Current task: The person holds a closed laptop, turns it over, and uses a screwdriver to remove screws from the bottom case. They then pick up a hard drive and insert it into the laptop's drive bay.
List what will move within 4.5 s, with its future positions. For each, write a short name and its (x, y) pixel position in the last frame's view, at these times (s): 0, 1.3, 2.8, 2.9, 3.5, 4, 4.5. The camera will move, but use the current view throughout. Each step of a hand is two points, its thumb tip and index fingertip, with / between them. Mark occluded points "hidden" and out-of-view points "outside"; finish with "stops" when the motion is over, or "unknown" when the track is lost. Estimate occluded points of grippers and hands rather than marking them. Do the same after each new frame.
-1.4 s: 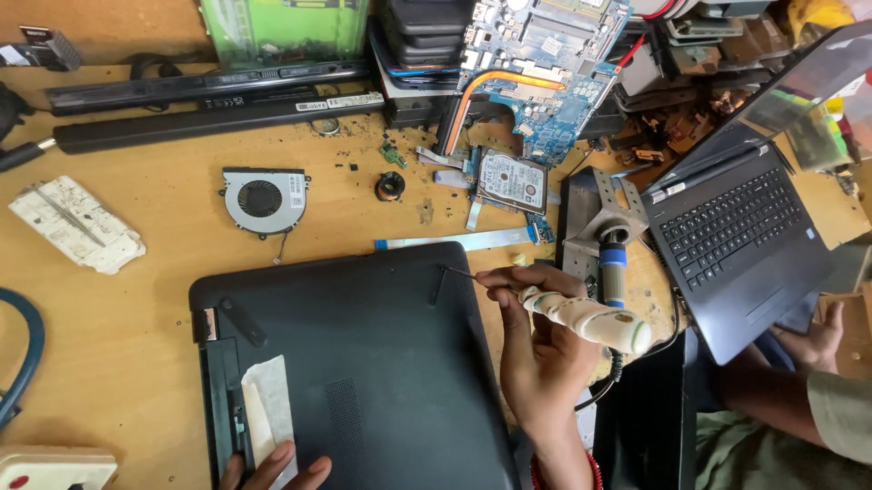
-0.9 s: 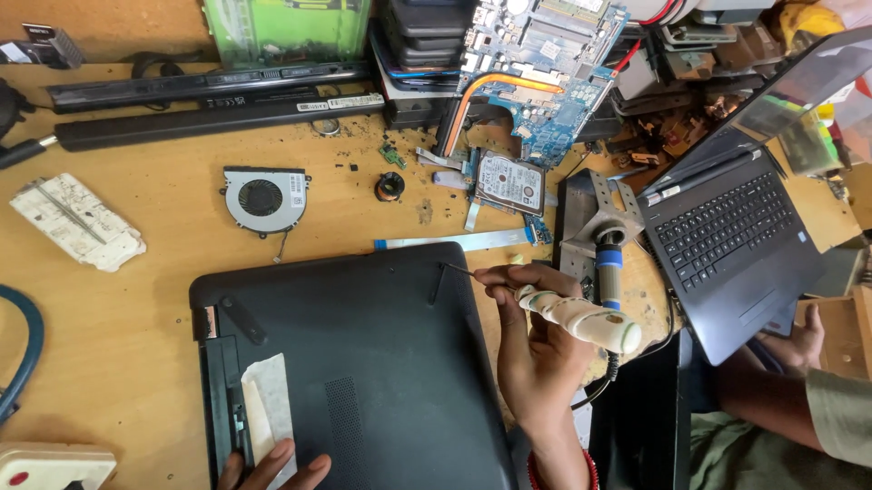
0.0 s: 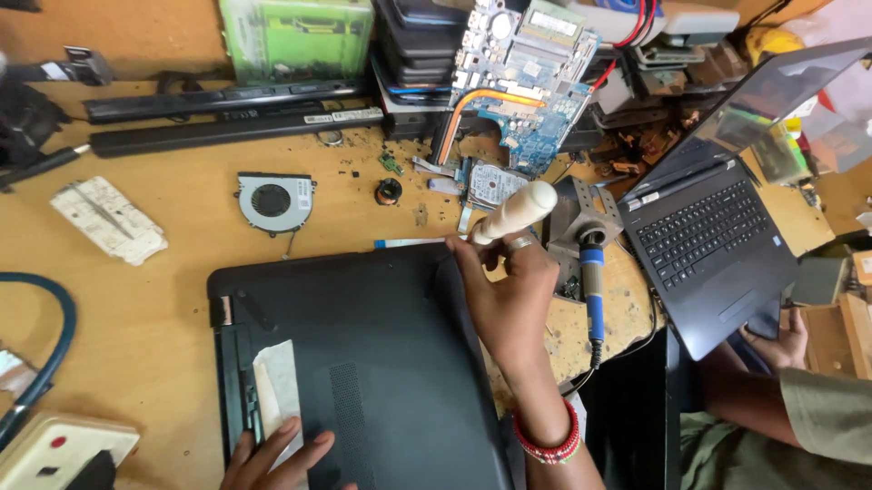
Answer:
screwdriver with white wrapped handle: (507, 219) (542, 232) (607, 345) (605, 356) (602, 381) (597, 381) (594, 379)
left hand: (355, 480)/(325, 434) outside outside outside outside outside outside
right hand: (456, 237)/(479, 257) (454, 258)/(466, 277) (514, 330)/(509, 331) (516, 332)/(512, 335) (512, 346)/(511, 350) (509, 346)/(508, 350) (506, 348)/(502, 348)

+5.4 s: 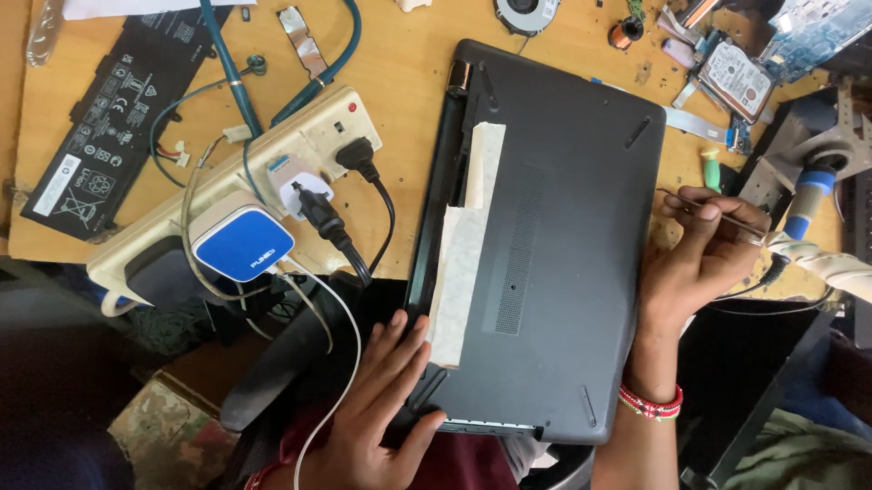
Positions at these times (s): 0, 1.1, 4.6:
black closed laptop with masking tape: (537, 245) (537, 245) (501, 273)
screwdriver with white wrapped handle: (807, 255) (809, 255) (674, 219)
left hand: (443, 406)/(425, 343) (447, 410)/(462, 352) (380, 343)/(391, 327)
right hand: (716, 205)/(713, 206) (714, 205)/(711, 204) (677, 309)/(675, 292)

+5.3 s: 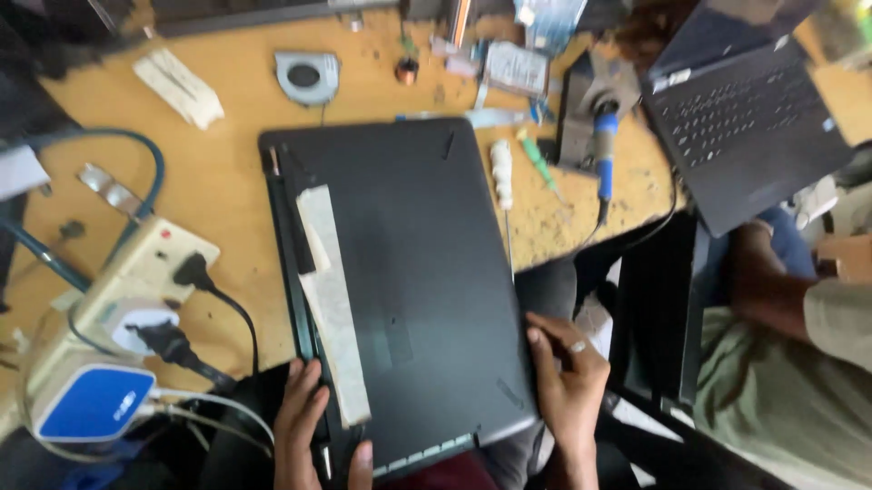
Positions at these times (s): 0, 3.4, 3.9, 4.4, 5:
black closed laptop with masking tape: (401, 286) (380, 201) (380, 201) (385, 296) (423, 290)
silver drive with yellow label: hidden outside outside (469, 342) (433, 414)
right hand: (535, 331)/(530, 319) outside outside (472, 400)/(483, 351) outside/(459, 437)

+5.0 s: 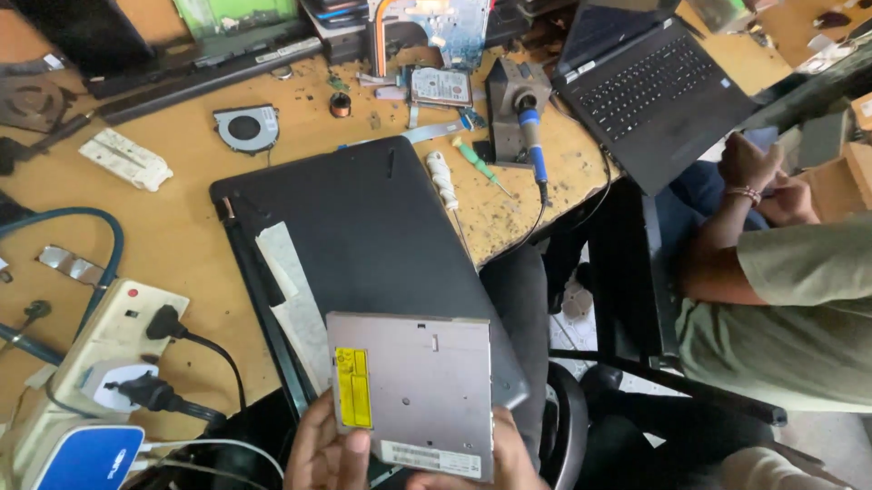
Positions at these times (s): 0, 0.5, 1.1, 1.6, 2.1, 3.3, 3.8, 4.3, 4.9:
black closed laptop with masking tape: (371, 272) (371, 272) (374, 296) (364, 279) (365, 273) hidden hidden (374, 271) (367, 261)
silver drive with yellow label: (411, 395) (491, 438) (547, 469) (523, 440) (505, 468) hidden hidden (450, 456) (437, 459)
left hand: (362, 433)/(337, 391) (443, 485)/(433, 442) outside/(427, 482) (398, 447)/(405, 443) outside/(395, 455) unknown
right hand: (430, 479)/(442, 413) (548, 422)/(536, 390) (552, 390)/(534, 405) (546, 371)/(524, 375) (540, 405)/(515, 407) unknown

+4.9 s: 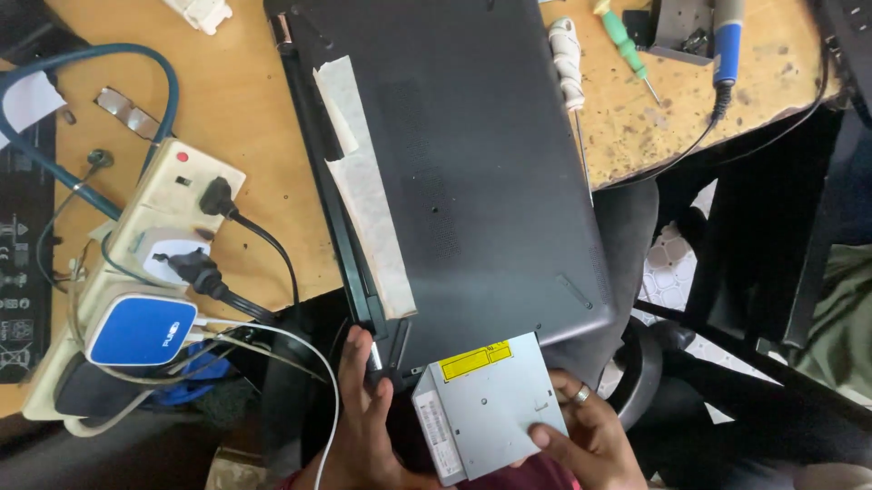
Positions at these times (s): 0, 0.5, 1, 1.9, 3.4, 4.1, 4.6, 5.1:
black closed laptop with masking tape: (456, 170) (458, 171) (451, 173) (453, 165) (439, 163) (434, 156) (461, 204) (436, 150)
silver drive with yellow label: (490, 406) (490, 391) (484, 392) (489, 372) (463, 344) hidden hidden hidden
left hand: (450, 455)/(382, 380) (456, 485)/(391, 376) (446, 480)/(383, 373) (460, 455)/(387, 357) (423, 365)/(372, 332) (421, 364)/(377, 335) (398, 352)/(406, 336) (431, 344)/(383, 324)
right hand: (532, 426)/(523, 381) (533, 414)/(529, 362) (526, 436)/(519, 374) (535, 406)/(517, 398) (516, 326)/(597, 273) (483, 308)/(499, 287) unknown

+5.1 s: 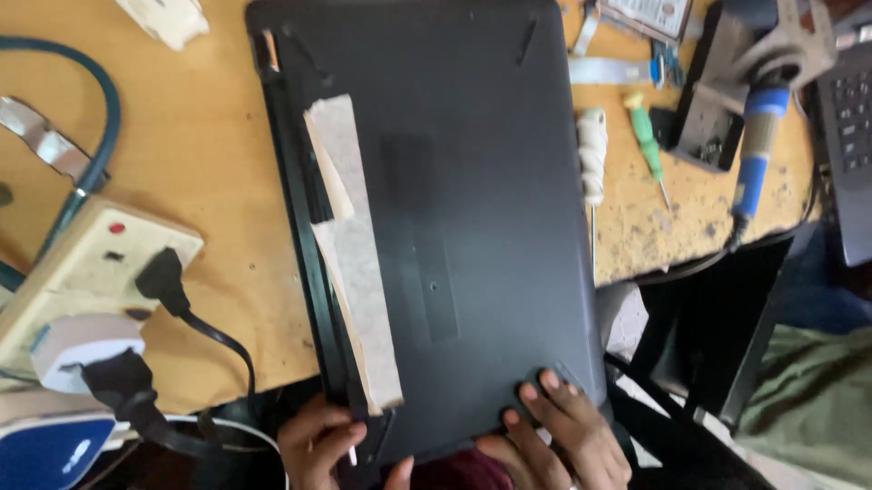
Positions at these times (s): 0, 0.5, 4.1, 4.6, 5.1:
black closed laptop with masking tape: (439, 225) (436, 235) outside stops
long black laptop battery: hidden hidden outside outside (372, 269)
right hand: (480, 430)/(506, 419) (480, 442)/(504, 434) outside outside (688, 480)/(677, 452)

